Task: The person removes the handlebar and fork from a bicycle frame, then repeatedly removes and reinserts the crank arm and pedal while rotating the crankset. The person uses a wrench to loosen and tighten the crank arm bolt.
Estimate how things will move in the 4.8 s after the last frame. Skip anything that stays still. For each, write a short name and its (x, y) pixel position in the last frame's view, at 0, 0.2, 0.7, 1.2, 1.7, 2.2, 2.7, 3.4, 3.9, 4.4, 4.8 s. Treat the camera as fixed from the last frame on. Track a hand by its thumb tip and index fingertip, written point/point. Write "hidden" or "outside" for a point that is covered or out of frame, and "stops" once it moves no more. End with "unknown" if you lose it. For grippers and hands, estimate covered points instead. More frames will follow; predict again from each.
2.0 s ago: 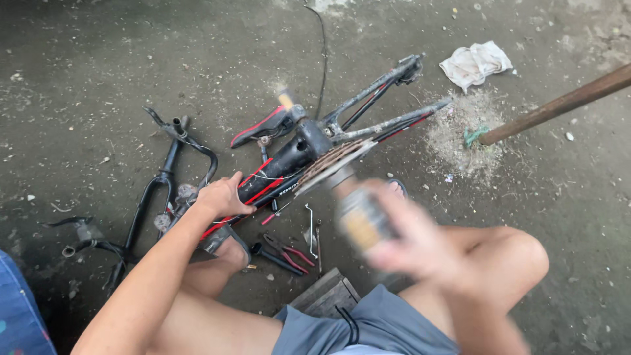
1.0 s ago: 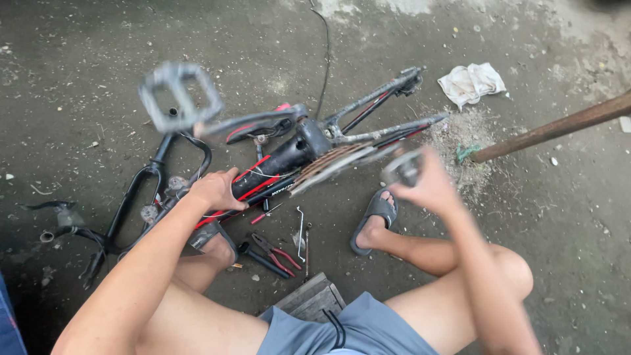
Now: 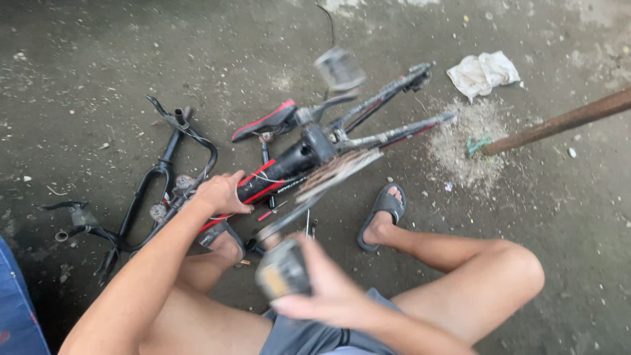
black and red bicycle frame: (302, 154) (299, 150) (305, 156) (307, 164) (310, 167) (311, 166) (307, 164) (300, 167) (299, 165) (296, 164) (302, 161)
rusty crankset with grey pedals: (337, 174) (333, 166) (342, 175) (341, 186) (343, 189) (339, 182) stops
right hand: (295, 296)/(294, 236) (421, 200)/(449, 148) (341, 283)/(324, 230) (294, 255)/(312, 215) (281, 267)/(311, 220) (343, 281)/(336, 249) (345, 150)/(337, 139) (346, 139)/(343, 132) (347, 149)/(338, 136) (348, 133)/(342, 129) (391, 113)/(393, 130)

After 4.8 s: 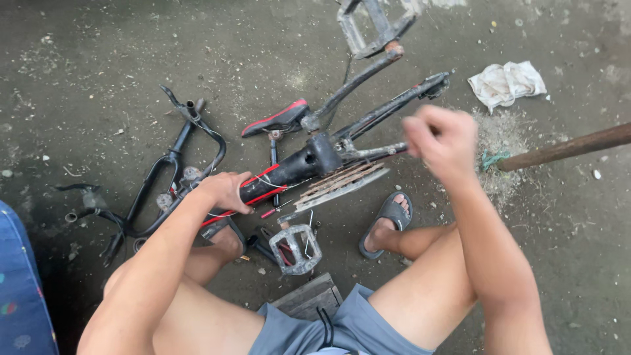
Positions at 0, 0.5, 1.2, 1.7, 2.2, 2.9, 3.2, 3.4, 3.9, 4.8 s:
black and red bicycle frame: (307, 162) (319, 155) (320, 148) (319, 154) (321, 154) (317, 146) (322, 155) (317, 154) (317, 157) (314, 163)
rusty crankset with grey pedals: (341, 184) (352, 179) (355, 171) (348, 180) (352, 178) (348, 171) (352, 181) (333, 185) (349, 185) (330, 192)
right hand: (400, 125)/(401, 143) (279, 270)/(290, 222) (426, 205)/(490, 148) (260, 292)/(289, 229) (412, 209)/(447, 162) (433, 208)/(467, 149) (281, 260)/(302, 210) (344, 309)/(328, 233) (283, 260)/(303, 212) (343, 335)/(324, 248)

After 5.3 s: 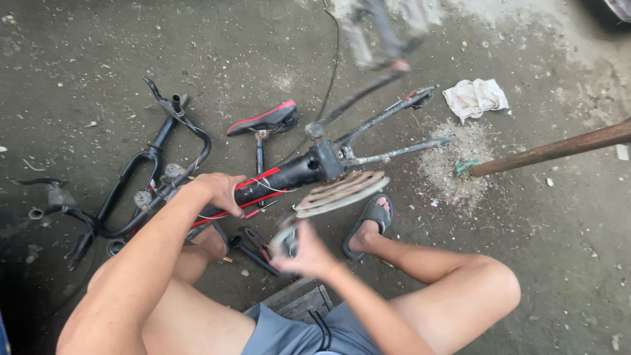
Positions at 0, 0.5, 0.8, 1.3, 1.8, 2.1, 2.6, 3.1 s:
black and red bicycle frame: (310, 168) (309, 175) (310, 178) (307, 179) (296, 173) (292, 172) (284, 159) (285, 162)
left hand: (238, 218)/(243, 175) (236, 221)/(244, 183) (235, 221)/(246, 184) (234, 221)/(244, 188) (235, 221)/(241, 181) (235, 220)/(241, 179) (228, 213)/(227, 171) (224, 218)/(216, 181)
right hand: (279, 261)/(296, 215) (263, 313)/(279, 247) (364, 269)/(349, 253) (344, 168)/(344, 163) (350, 156)/(349, 149) (344, 155)/(343, 150) (366, 114)/(345, 126) (358, 142)/(340, 137)

